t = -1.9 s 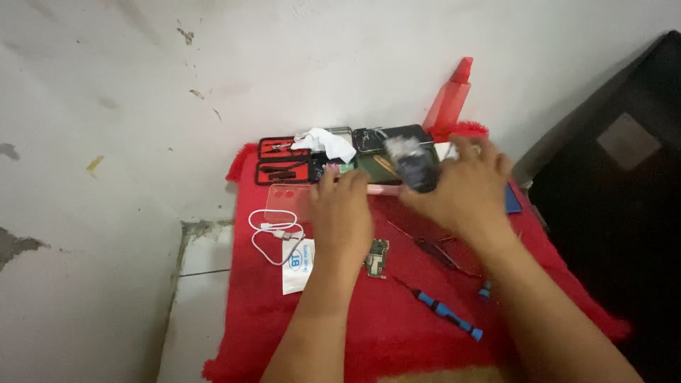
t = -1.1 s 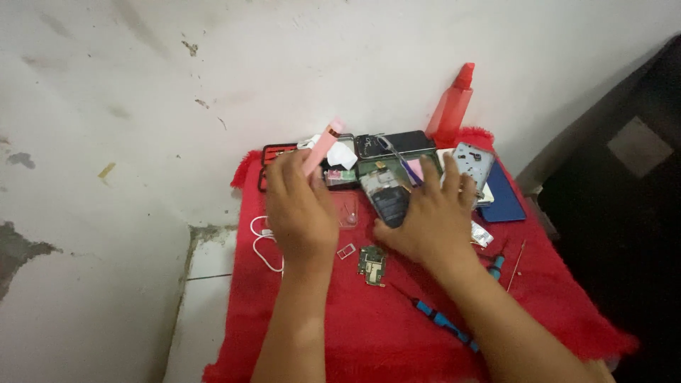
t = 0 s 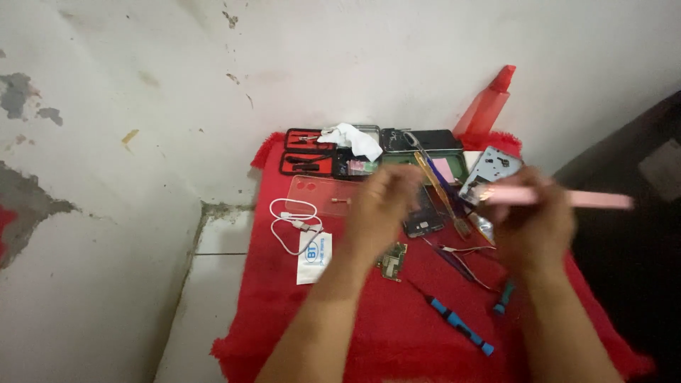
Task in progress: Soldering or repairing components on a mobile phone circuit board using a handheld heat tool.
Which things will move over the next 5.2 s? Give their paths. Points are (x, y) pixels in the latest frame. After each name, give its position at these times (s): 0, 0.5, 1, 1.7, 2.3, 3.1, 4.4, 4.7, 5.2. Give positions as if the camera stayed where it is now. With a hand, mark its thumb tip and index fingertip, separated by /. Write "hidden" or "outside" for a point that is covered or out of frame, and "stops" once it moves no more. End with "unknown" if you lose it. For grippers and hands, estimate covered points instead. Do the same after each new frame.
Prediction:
pink pen-shaped electric tool: (553, 198) hidden hidden (529, 217) (520, 178) (539, 177) (516, 228) (481, 333) (488, 300)
green phone circuit board: (392, 261) (392, 261) (392, 261) (392, 261) hidden hidden (396, 263) (400, 249) (400, 245)
blue and black screwdriver: (455, 321) (455, 321) (455, 321) (455, 321) (455, 321) (455, 321) (455, 321) (461, 322) (470, 283)
small metal tool bit: hidden hidden hidden hidden (458, 182) (458, 200) hidden hidden hidden
left hand: (417, 181)/(423, 181) (388, 216)/(387, 207) (357, 199)/(349, 194) (364, 199)/(364, 199) (445, 190)/(446, 179) (457, 202)/(461, 185) (417, 236)/(390, 225) (412, 269)/(380, 239) (411, 265)/(389, 242)

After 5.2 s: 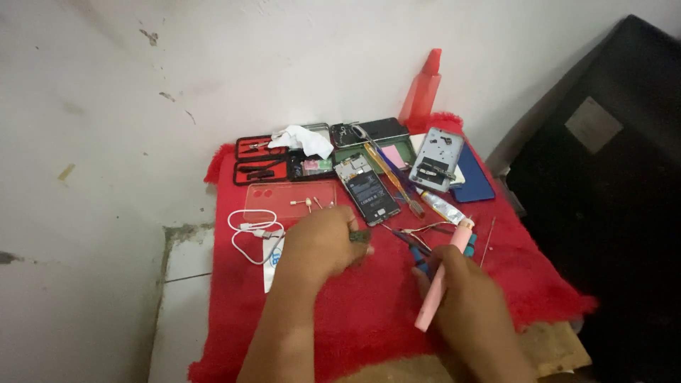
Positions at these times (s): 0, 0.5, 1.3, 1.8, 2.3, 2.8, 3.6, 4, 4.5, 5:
pink pen-shaped electric tool: (444, 274) (491, 282) (502, 290) (464, 312) (465, 306) (473, 308) (461, 302) (459, 305) stops
green phone circuit board: (359, 237) (375, 192) (394, 237) (389, 254) (376, 252) (374, 250) hidden hidden hidden (370, 250)
blue and black screwdriver: (421, 262) (405, 243) stops
left hand: (370, 255)/(348, 236) (385, 191)/(378, 184) (408, 235)/(392, 211) (395, 274)/(390, 211) (365, 246)/(383, 239) (384, 271)/(372, 230) (432, 282)/(431, 263) (428, 286)/(435, 266) (430, 287)/(433, 265) (374, 268)/(362, 237)
right hand: (415, 281)/(428, 264) (445, 255)/(453, 228) (481, 268)/(473, 254) (438, 298)/(439, 273) (442, 285)/(440, 269) (448, 292)/(437, 270) (441, 294)/(437, 273) (438, 297)/(436, 278) (437, 300)/(436, 279) (436, 310)/(434, 270)

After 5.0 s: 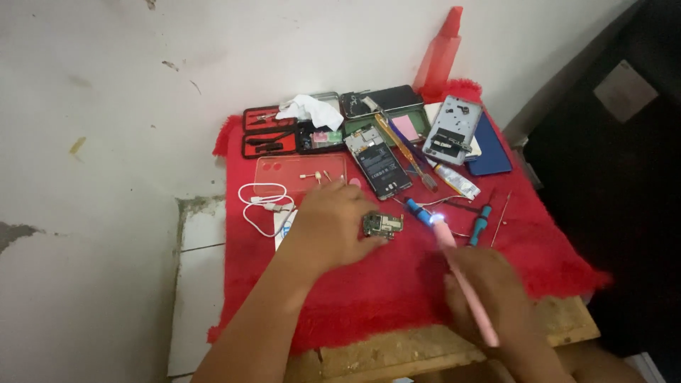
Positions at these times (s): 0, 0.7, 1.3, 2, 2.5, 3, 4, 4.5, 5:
pink pen-shaped electric tool: (467, 282) (507, 296) (493, 282) (513, 280) (520, 289) (481, 289) (476, 282) stops
green phone circuit board: (382, 224) (391, 243) (389, 247) (393, 235) (388, 223) (387, 234) (387, 242) stops
left hand: (386, 243)/(375, 212) (381, 248)/(401, 229) (386, 275)/(401, 230) (394, 262)/(399, 226) (398, 230)/(395, 222) (390, 244)/(394, 208) (380, 267)/(395, 225) stops
right hand: (448, 285)/(448, 246) (479, 288)/(456, 265) (464, 270)/(441, 251) (494, 274)/(462, 246) (482, 278)/(459, 266) (452, 282)/(439, 257) (450, 269)/(425, 256) stops

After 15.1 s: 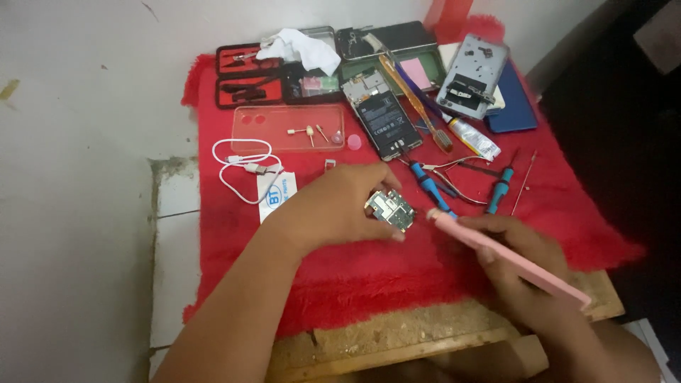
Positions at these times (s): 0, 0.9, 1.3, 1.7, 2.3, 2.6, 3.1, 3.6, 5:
pink pen-shaped electric tool: (509, 259) (478, 132) (488, 144) (491, 149) (495, 145) stops
green phone circuit board: (390, 210) (419, 63) (423, 70) (426, 74) (426, 70) (424, 72) (425, 74) (420, 72) (416, 72)
left hand: (396, 236)/(398, 192) (414, 78)/(413, 59) (418, 90)/(414, 69) (420, 89)/(412, 70) (421, 86)/(421, 66) (420, 90)/(416, 69) (422, 88)/(422, 68) (420, 85)/(420, 64) (414, 87)/(402, 67)
right hand: (480, 243)/(462, 223) (431, 96)/(456, 72) (448, 112)/(463, 78) (454, 110)/(465, 83) (450, 110)/(461, 80) (455, 109)/(463, 79) (457, 109)/(466, 79) (461, 110)/(465, 83) (454, 106)/(464, 78)

